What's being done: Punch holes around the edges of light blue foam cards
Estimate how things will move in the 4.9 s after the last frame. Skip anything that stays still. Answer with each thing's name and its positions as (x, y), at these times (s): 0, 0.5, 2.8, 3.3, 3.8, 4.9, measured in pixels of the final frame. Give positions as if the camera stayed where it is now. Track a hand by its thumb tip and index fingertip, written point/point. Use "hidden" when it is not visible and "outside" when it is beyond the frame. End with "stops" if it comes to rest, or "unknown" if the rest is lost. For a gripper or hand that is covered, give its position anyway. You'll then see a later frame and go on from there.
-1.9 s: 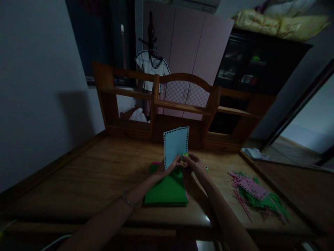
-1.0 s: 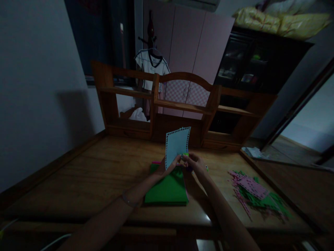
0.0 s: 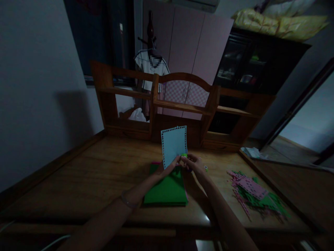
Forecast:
green craft punch: (184, 156) (184, 157) (191, 152) (197, 150) (200, 149) (211, 152)
right hand: (184, 158)/(183, 159) (183, 159)/(182, 159) (190, 155)/(191, 150) (196, 153)/(196, 150) (198, 151)/(200, 144) (210, 153)/(212, 151)

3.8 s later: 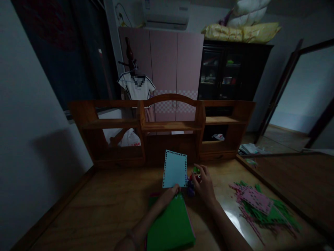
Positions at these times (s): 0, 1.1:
green craft punch: (197, 171) (208, 171)
right hand: (195, 174)/(195, 165) (207, 173)/(209, 169)

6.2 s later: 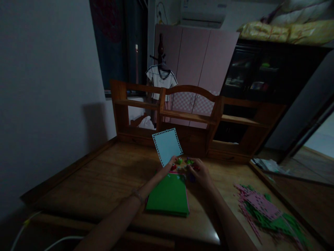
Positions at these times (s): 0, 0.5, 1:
right hand: (191, 166)/(189, 159) (188, 168)/(189, 168) (187, 172)/(189, 170)

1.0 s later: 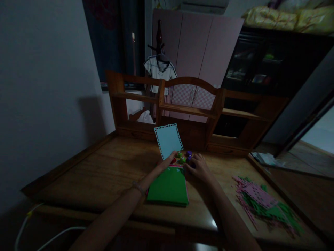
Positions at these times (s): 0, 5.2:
right hand: (187, 164)/(189, 163) (197, 155)/(195, 151)

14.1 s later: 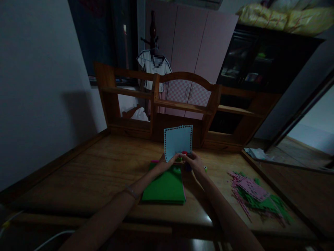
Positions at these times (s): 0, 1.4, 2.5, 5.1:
right hand: (183, 155)/(183, 154) (182, 157)/(181, 155) (182, 156)/(183, 151) (195, 149)/(188, 152)

